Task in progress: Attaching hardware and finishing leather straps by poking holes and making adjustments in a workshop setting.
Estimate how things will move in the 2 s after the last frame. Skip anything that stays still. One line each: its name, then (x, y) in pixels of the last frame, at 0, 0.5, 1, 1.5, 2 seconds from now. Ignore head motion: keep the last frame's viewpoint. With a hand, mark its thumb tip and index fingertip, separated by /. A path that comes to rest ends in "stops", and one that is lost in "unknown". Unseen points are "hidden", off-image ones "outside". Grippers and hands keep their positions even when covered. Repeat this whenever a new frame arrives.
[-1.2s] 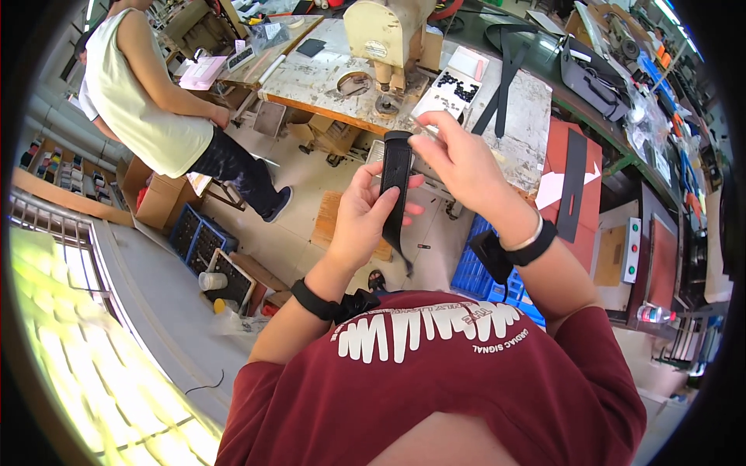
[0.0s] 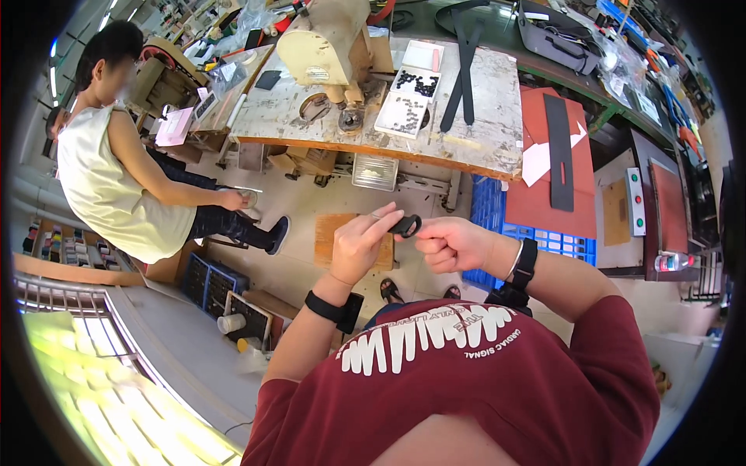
black leather strap: (406, 226) (418, 219) (454, 226) (410, 220) (562, 115)
slim metal awl: hidden (399, 216) (432, 224) (514, 236) (613, 7)
left hand: (383, 224)/(394, 207) (399, 225)/(411, 205) (433, 240)/(449, 213) (411, 216)/(410, 210) (505, 251)/(514, 253)
right hand: (418, 228)/(402, 233) (426, 228)/(417, 235) (454, 239)/(452, 243) (525, 255)/(519, 249) (614, 58)/(611, 42)

